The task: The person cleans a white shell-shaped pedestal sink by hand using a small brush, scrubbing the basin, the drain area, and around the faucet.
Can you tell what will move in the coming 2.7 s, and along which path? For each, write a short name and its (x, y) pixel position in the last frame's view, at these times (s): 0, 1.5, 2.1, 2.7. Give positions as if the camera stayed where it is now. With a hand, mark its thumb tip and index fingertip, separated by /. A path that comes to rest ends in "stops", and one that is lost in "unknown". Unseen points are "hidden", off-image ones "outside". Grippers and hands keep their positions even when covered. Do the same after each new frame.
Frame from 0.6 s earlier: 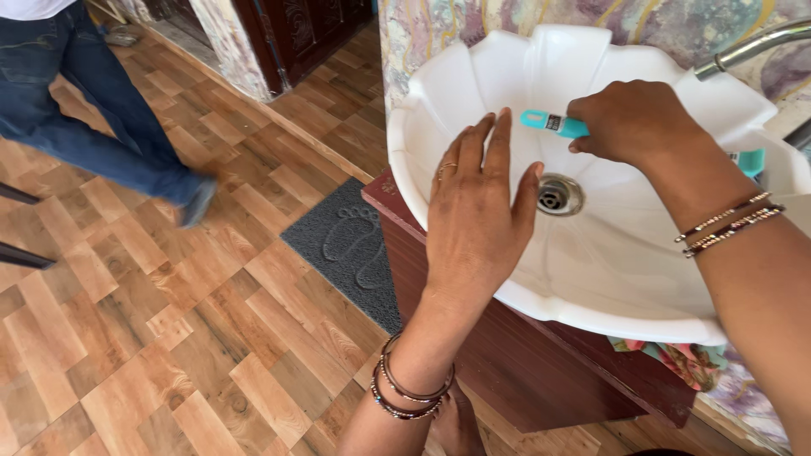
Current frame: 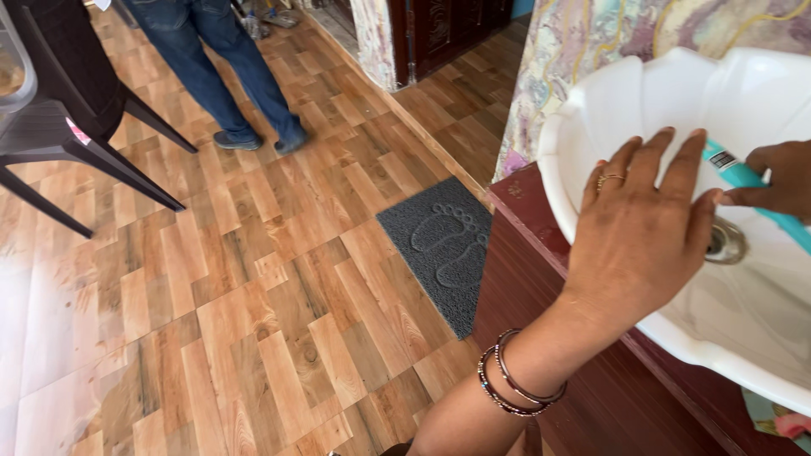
small teal scrub brush: (750, 182) (683, 172) (717, 171) (733, 174)
left hand: (712, 197)/(684, 142) (692, 189)/(677, 135) (714, 195)/(707, 129) (713, 194)/(706, 132)
right hand: (714, 204)/(748, 184) (697, 184)/(701, 158) (700, 188)/(700, 161) (723, 189)/(708, 166)

